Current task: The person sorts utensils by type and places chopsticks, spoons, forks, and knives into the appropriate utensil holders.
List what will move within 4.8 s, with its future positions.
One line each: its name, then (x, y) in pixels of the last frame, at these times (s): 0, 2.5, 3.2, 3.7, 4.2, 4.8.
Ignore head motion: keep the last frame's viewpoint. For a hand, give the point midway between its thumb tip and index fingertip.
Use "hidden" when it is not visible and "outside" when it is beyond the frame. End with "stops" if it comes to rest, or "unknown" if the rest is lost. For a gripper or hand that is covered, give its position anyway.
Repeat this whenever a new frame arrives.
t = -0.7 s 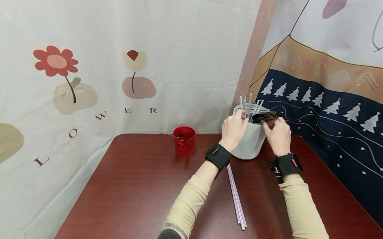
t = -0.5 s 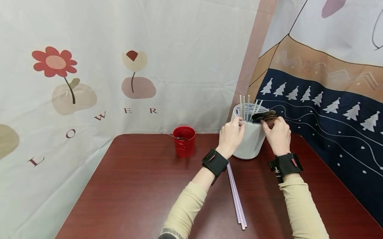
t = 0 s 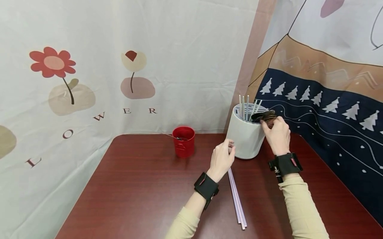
lavender chopstick: (233, 193) (228, 193) (224, 170) (224, 154) (225, 144) (227, 144)
left hand: (236, 145) (231, 191) (224, 173) (226, 161) (227, 154) (233, 146)

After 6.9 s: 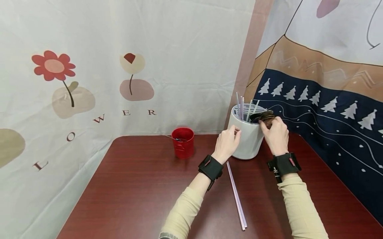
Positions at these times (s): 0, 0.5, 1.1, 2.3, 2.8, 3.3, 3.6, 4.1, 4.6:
pink chopstick: (235, 196) (235, 196) (235, 196) (233, 194) (231, 194) (231, 182) (231, 172) (239, 144) (235, 116)
left hand: (242, 131) (237, 150) (230, 177) (233, 178) (233, 180) (233, 171) (233, 163) (239, 140) (238, 117)

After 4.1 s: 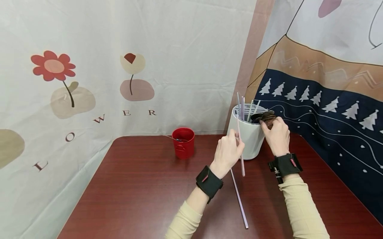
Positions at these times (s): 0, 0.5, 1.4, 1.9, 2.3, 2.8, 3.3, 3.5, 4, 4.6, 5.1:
pink chopstick: (241, 145) (236, 117) (244, 111) stops
lavender chopstick: (238, 195) (238, 195) (238, 195) (238, 195) (238, 195) (238, 195) (238, 195) (239, 195) (235, 193) (238, 177) (246, 157)
left hand: (240, 140) (239, 117) (245, 118) (243, 131) (240, 141) (234, 163) unknown

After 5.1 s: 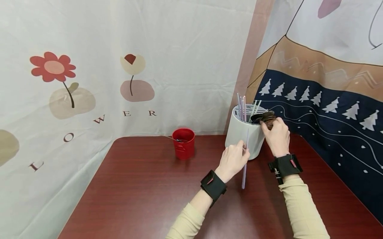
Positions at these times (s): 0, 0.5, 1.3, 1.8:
lavender chopstick: (246, 157) (246, 136) (240, 120) (243, 111)
left hand: (248, 150) (248, 136) (243, 121) (247, 114)

